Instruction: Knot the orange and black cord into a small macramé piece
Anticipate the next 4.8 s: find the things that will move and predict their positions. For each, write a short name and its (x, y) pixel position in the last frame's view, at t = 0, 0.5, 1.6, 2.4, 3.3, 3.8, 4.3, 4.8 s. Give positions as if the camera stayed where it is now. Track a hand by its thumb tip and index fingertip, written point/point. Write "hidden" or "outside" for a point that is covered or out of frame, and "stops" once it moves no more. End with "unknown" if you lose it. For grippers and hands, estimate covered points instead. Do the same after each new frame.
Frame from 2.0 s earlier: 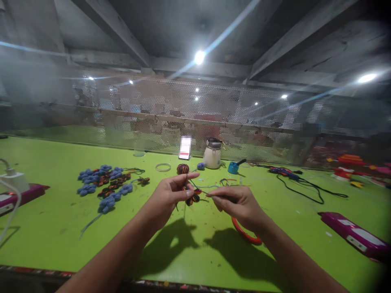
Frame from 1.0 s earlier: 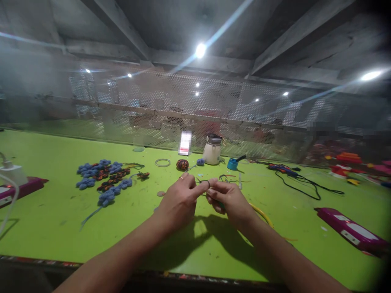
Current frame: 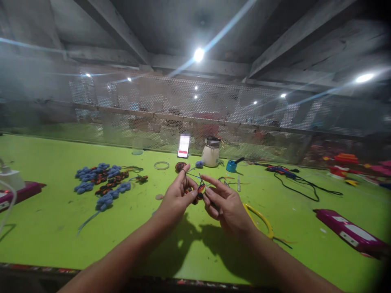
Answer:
orange and black yarn flower piece: (199, 194) (195, 195) (221, 188) (205, 200) (194, 200) (191, 201) (182, 193) (185, 191)
green-handled crochet hook: (213, 195) (211, 194) (237, 181) (220, 192) (210, 196) (206, 196) (198, 190) (200, 193)
left hand: (201, 189)/(191, 165) (199, 190)/(190, 168) (170, 165)/(171, 165) (160, 161)/(161, 180) (201, 196)/(195, 169) (200, 196)/(194, 172) (188, 187)/(185, 167) (189, 191)/(185, 168)
right hand: (206, 188)/(201, 176) (206, 192)/(200, 182) (234, 182)/(231, 173) (219, 196)/(211, 187) (205, 197)/(196, 189) (201, 194)/(193, 189) (191, 186)/(186, 179) (194, 189)/(188, 182)

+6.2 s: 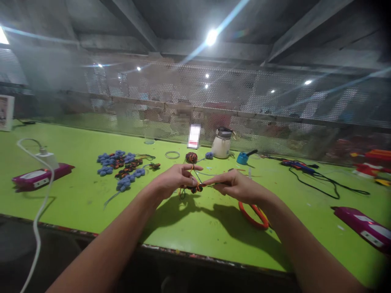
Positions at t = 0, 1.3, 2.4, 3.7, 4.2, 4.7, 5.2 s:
orange and black yarn flower piece: (195, 188) (196, 175) (195, 178) (198, 180) (198, 185) (204, 172) (202, 175)
green-handled crochet hook: (214, 186) (209, 177) (211, 180) (212, 179) (211, 186) (214, 177) (219, 173)
left hand: (200, 185)/(203, 170) (201, 173)/(198, 159) (195, 179)/(197, 155) (205, 178)/(197, 152) (199, 186)/(203, 155) (205, 171)/(198, 147) (206, 173)/(197, 146)
right hand: (215, 188)/(203, 184) (207, 176)/(201, 171) (207, 180)/(200, 173) (209, 179)/(202, 175) (204, 186)/(199, 182) (208, 173)/(207, 170) (214, 177)/(209, 168)

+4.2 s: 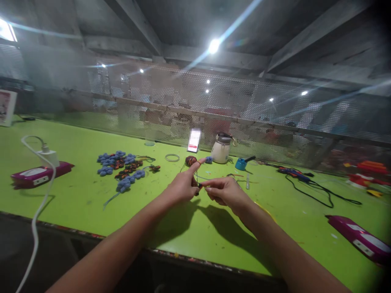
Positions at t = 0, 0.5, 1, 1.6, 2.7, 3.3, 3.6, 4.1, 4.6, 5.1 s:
orange and black yarn flower piece: (198, 189) (204, 176) (203, 180) (204, 181) (202, 180) (203, 179) (203, 182) stops
green-handled crochet hook: (211, 190) (214, 182) (220, 178) (226, 179) (220, 180) (220, 179) (222, 179) (226, 181) (226, 180) (222, 181)
left hand: (199, 190)/(204, 160) (205, 176)/(199, 151) (207, 177)/(199, 151) (208, 178)/(203, 153) (206, 176)/(205, 158) (207, 178)/(200, 152) (208, 179)/(202, 154) (207, 181)/(205, 156) (208, 184)/(203, 154) (207, 182)/(209, 162)
right hand: (204, 190)/(199, 186) (209, 177)/(207, 175) (215, 182)/(210, 172) (221, 180)/(213, 177) (216, 180)/(211, 176) (214, 181)/(208, 177) (218, 180)/(212, 177) (223, 181)/(214, 181) (221, 183)/(214, 180) (219, 184)/(213, 179)

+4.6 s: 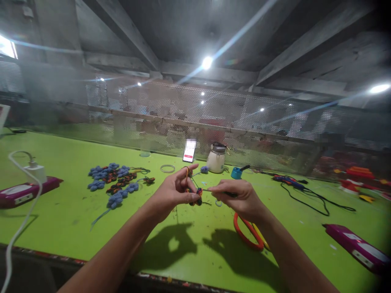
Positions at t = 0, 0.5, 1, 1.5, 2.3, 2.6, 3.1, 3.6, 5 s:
green-handled crochet hook: (220, 192) (217, 194) (214, 195) (214, 195) (211, 199) (211, 197) (215, 195) (216, 199) (217, 199)
left hand: (202, 198)/(198, 166) (201, 195)/(203, 173) (202, 193)/(202, 173) (199, 185)/(199, 170) (202, 189)/(202, 172) (200, 189)/(202, 173) (201, 195)/(204, 178) stops
right hand: (216, 195)/(209, 192) (213, 196)/(208, 191) (208, 192)/(201, 180) (208, 193)/(199, 182) (205, 191)/(200, 185) (205, 190)/(200, 182) (209, 192)/(201, 179) (209, 194)/(200, 183) (209, 193)/(207, 192)

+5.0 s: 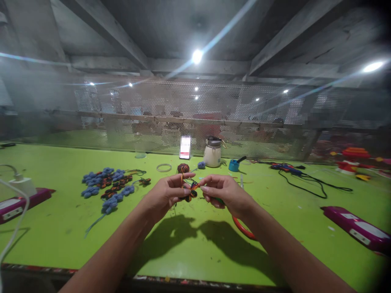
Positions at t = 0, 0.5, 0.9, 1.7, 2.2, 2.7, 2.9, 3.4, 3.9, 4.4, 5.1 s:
left hand: (192, 192)/(195, 175) (192, 192)/(195, 176) (192, 192)/(195, 175) (192, 193)/(195, 175) (191, 193)/(195, 176) (192, 193)/(196, 178) (189, 192)/(194, 175) (190, 193)/(195, 179) (190, 196)/(197, 185) (190, 198)/(197, 187) (192, 200)/(199, 189)
right hand: (201, 188)/(200, 187) (200, 188)/(200, 187) (200, 188)/(199, 185) (199, 188)/(199, 184) (201, 188)/(194, 179) (200, 189)/(191, 178) (201, 188)/(193, 180) (205, 191)/(195, 186) (209, 194)/(197, 192) (208, 196)/(196, 195) (208, 199)/(192, 199)

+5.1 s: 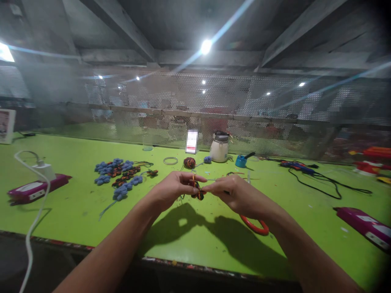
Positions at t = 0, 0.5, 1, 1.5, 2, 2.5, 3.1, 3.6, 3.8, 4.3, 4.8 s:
left hand: (200, 192)/(206, 182) (199, 190)/(205, 177) (199, 187)/(203, 175) (199, 188)/(204, 174) (198, 185)/(203, 174) (197, 184)/(203, 174) (198, 184)/(203, 174) (198, 185)/(203, 174) (198, 185)/(204, 173) (203, 185)/(206, 175) (203, 185)/(205, 172)
right hand: (215, 192)/(199, 191) (215, 188)/(201, 184) (215, 186)/(202, 183) (218, 187)/(202, 184) stops

